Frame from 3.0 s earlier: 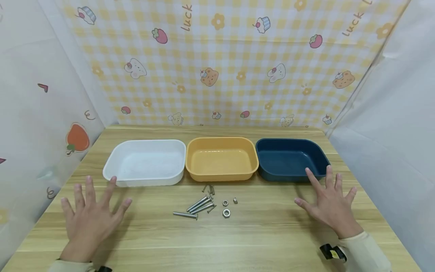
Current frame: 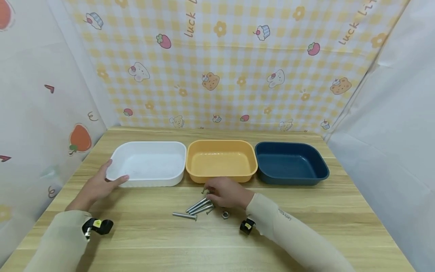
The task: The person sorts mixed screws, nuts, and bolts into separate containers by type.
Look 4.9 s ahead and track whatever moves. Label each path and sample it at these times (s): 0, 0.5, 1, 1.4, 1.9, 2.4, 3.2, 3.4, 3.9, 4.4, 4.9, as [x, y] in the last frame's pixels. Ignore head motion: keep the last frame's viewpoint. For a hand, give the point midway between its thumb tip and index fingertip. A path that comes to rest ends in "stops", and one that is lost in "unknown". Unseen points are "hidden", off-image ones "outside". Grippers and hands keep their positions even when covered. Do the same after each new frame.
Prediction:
long silver bolt: [196, 205] [196, 205] [196, 205] [196, 205] [196, 209] [192, 204] [187, 193] [185, 190] [181, 181] [173, 171] [168, 168]
right hand: [202, 196] [195, 199] [197, 199] [194, 207] [196, 208] [195, 203] [187, 191] [186, 186] [182, 177] [175, 168] [167, 161]

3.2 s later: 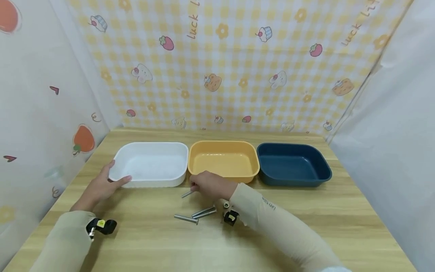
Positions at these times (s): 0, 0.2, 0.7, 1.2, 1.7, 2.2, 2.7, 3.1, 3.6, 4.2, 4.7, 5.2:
long silver bolt: [189, 193] [187, 190] [183, 182] [176, 172] [171, 169] [167, 166] [161, 170] [157, 175] [158, 176] [164, 174] stops
right hand: [189, 192] [188, 186] [184, 178] [178, 169] [170, 162] [166, 159] [158, 163] [159, 169] [156, 167] [155, 166] [161, 162] [169, 174]

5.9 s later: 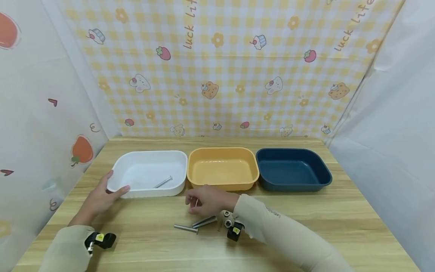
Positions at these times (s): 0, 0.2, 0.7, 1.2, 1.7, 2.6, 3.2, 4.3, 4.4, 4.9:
long silver bolt: [203, 221] [203, 221] [198, 222] [201, 222] [195, 217] [186, 201] [185, 190] [172, 171] [171, 171] [168, 172]
right hand: [186, 211] [191, 215] [198, 220] [202, 222] [198, 217] [181, 198] [176, 181] [167, 166] [166, 166] [162, 166]

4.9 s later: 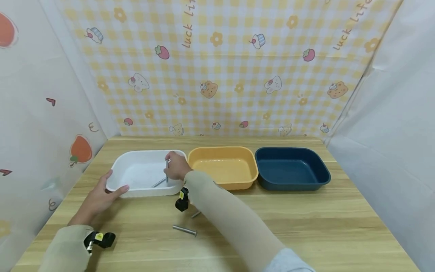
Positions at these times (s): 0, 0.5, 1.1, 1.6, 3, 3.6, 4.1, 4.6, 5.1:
long silver bolt: [167, 172] hidden hidden hidden [166, 181] stops
long silver bolt: [196, 215] [196, 215] [196, 215] [196, 215] [196, 215] [198, 212] [196, 214] [187, 210] [180, 198]
right hand: [161, 166] [159, 174] [159, 179] [156, 175] [185, 204] [195, 215] [192, 217] [182, 214] [174, 199]

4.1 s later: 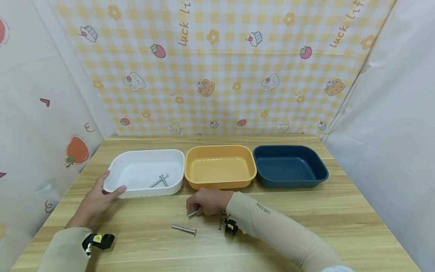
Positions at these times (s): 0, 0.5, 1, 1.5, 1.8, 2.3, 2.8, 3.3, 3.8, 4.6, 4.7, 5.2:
long silver bolt: [194, 214] [186, 210] [178, 198] [172, 184] [172, 178] [173, 175] [167, 176] [163, 173] [164, 177] [164, 183] [163, 182] [158, 181]
right hand: [191, 216] [181, 214] [173, 199] [169, 185] [166, 178] [163, 176] [157, 177] [157, 173] [155, 170] [152, 173] [153, 170] [156, 167]

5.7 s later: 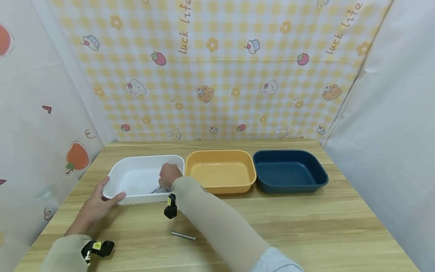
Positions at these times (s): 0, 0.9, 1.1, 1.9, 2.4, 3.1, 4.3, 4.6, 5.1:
right hand: [157, 182] [150, 176] [149, 175] [153, 173] [155, 183] [163, 214] [181, 239] [182, 237] [179, 232]

